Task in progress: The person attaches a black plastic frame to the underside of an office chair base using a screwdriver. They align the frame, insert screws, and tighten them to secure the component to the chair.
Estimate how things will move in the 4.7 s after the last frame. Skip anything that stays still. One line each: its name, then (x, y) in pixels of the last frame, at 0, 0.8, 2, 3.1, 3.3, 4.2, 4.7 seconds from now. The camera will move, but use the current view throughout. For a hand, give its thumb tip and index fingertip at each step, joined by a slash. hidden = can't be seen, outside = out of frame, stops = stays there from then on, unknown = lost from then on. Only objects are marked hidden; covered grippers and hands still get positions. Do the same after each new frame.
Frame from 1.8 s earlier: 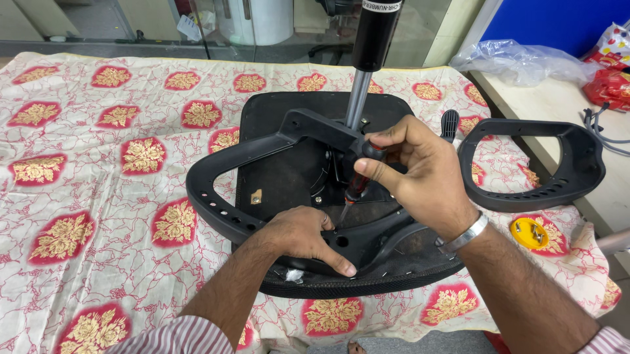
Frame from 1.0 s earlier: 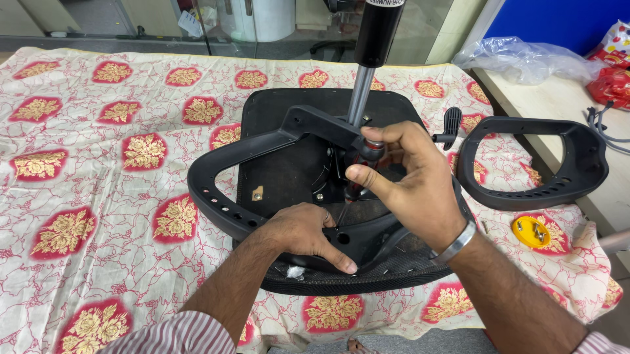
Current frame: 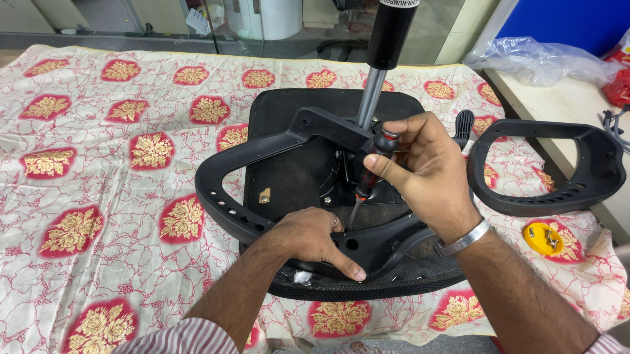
red and black screwdriver: (370, 177) (368, 175) (367, 166) (367, 166) (367, 169) (406, 153) (439, 173)
left hand: (357, 282)/(331, 243) (357, 284)/(332, 248) (356, 284)/(331, 252) (355, 283)/(334, 233) (354, 283)/(340, 230) (339, 221)/(334, 223) (315, 206)/(321, 199)
right hand: (370, 160)/(386, 129) (370, 162)/(378, 126) (376, 151)/(380, 120) (374, 157)/(381, 112) (371, 159)/(382, 114) (416, 142)/(445, 104) (447, 165)/(475, 133)

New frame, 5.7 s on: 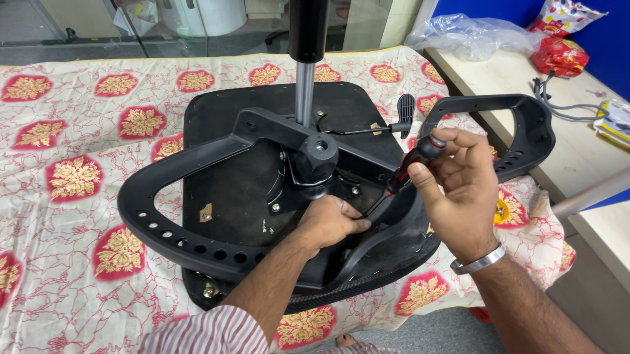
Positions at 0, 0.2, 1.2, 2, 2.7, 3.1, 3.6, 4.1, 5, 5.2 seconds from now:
red and black screwdriver: (404, 174) (418, 170) (418, 177) (411, 193) (412, 189) (406, 192) (406, 189) (405, 185) stops
right hand: (415, 167)/(441, 136) (419, 169)/(450, 143) (416, 182)/(446, 156) (425, 177)/(445, 151) (411, 178)/(428, 146) (407, 177)/(423, 147) (416, 174)/(433, 149) (415, 176)/(430, 148) (414, 169)/(425, 134) (406, 165)/(425, 138)

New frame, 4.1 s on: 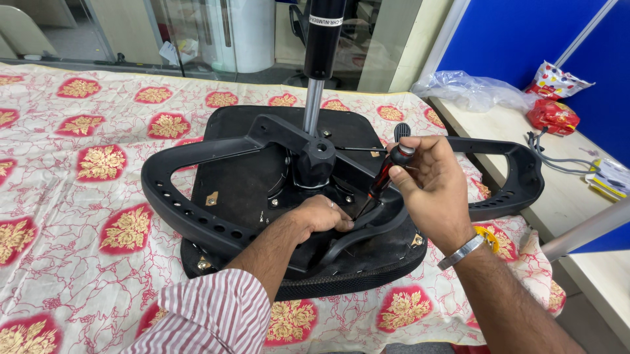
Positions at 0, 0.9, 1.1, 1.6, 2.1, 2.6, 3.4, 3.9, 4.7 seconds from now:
red and black screwdriver: (382, 177) (381, 174) (381, 179) (381, 177) (380, 174) (381, 177) (405, 170) (389, 183) (437, 180)
left hand: (351, 228)/(351, 224) (351, 229)/(351, 225) (352, 230)/(351, 225) (351, 230)/(351, 226) (351, 228)/(350, 225) (351, 231)/(354, 217) (358, 227)/(351, 225) (296, 215)/(294, 218) (387, 226)/(381, 218)
right hand: (391, 170)/(404, 147) (391, 164)/(400, 135) (386, 164)/(402, 141) (391, 158)/(408, 139) (393, 160)/(399, 135) (386, 163)/(406, 137) (416, 162)/(437, 134) (391, 176)/(417, 147) (439, 174)/(479, 147)

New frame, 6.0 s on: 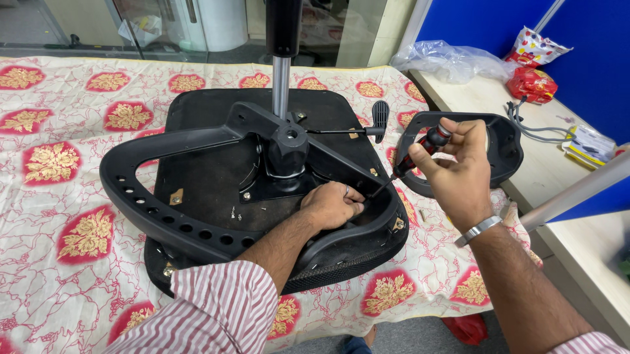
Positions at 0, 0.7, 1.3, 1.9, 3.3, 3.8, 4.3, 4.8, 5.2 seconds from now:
right hand: (417, 148)/(447, 132) (420, 141)/(435, 123) (416, 138)/(427, 116) (410, 143)/(424, 120) (410, 137)/(421, 115) (418, 131)/(427, 114) (417, 143)/(435, 118) (421, 148)/(441, 113) (423, 142)/(441, 116)

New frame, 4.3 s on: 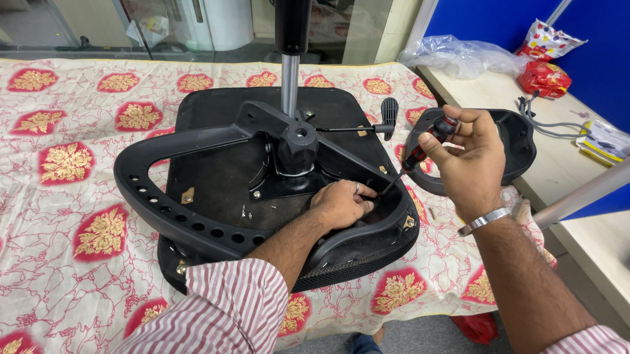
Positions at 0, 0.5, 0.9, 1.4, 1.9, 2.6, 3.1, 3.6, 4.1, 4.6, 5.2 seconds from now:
red and black screwdriver: (416, 155) (420, 153) (419, 151) (418, 152) (424, 148) (438, 149) (437, 149) (440, 148) (442, 148) (457, 148) (379, 175)
left hand: (371, 207)/(373, 196) (370, 208)/(373, 195) (370, 208)/(372, 195) (372, 208)/(376, 193) (374, 206)/(376, 195) (374, 197)/(368, 196) (375, 199)/(370, 196) (378, 198)/(375, 197) (382, 199)/(372, 195) (359, 181)/(355, 183) (261, 207)/(259, 208)
right hand: (428, 138)/(447, 113) (433, 144)/(454, 108) (435, 138)/(454, 111) (421, 144)/(450, 110) (432, 138)/(461, 99) (440, 144)/(472, 109) (439, 146)/(471, 112) (443, 144)/(477, 111) (444, 145)/(478, 113) (451, 146)/(487, 113) (393, 154)/(417, 139)

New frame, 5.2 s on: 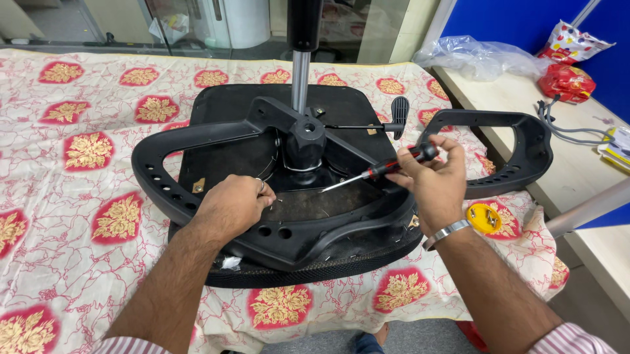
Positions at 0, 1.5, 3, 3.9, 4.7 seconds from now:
red and black screwdriver: (386, 168) hidden (331, 196) stops
black plastic armrest frame: (280, 115) (309, 68) (357, 185) (318, 243) (280, 247)
left hand: (271, 199)/(270, 201) (207, 174)/(166, 157) (119, 135)/(157, 121) (174, 151)/(155, 132) (196, 180)/(198, 179)
right hand: (404, 152)/(429, 138) (427, 149)/(435, 136) (583, 98)/(584, 100) (427, 197)/(444, 148) (275, 245)/(283, 234)

